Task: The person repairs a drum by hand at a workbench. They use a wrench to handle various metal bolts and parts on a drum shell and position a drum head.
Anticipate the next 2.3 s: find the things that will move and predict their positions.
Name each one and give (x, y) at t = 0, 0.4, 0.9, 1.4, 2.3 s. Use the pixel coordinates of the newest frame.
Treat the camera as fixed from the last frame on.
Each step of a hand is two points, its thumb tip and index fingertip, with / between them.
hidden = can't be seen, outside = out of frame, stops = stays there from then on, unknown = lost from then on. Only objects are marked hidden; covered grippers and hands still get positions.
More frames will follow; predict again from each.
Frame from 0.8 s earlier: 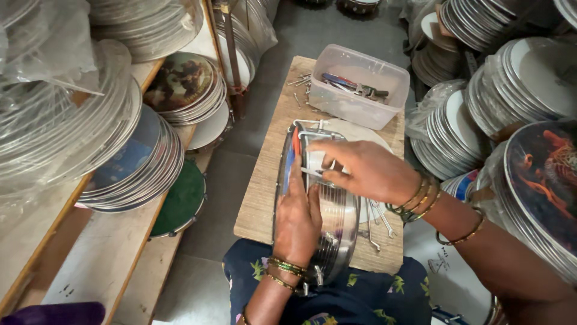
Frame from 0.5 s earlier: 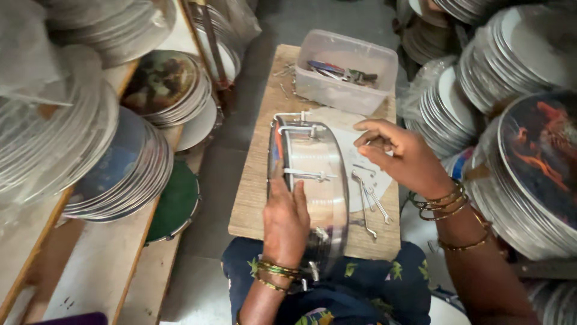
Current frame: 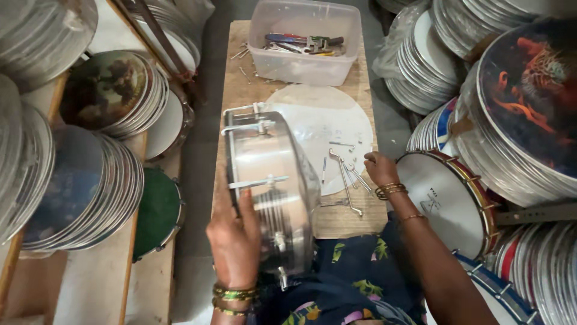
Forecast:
metal drum shell: (273, 194) (271, 198) (253, 205) (248, 208) (249, 210)
small metal nut: hidden hidden (317, 167) (267, 186) (270, 185)
hooked metal tension bolt: (258, 182) (252, 187) (236, 191) (235, 195) (239, 195)
left hand: (246, 189)/(220, 168) (237, 193)/(209, 175) (221, 200)/(190, 181) (221, 208)/(197, 190) (225, 209)/(197, 190)
right hand: (364, 160)/(365, 154) (359, 167)/(357, 165) (324, 173)/(319, 161) (271, 188)/(265, 177) (272, 187)/(269, 177)

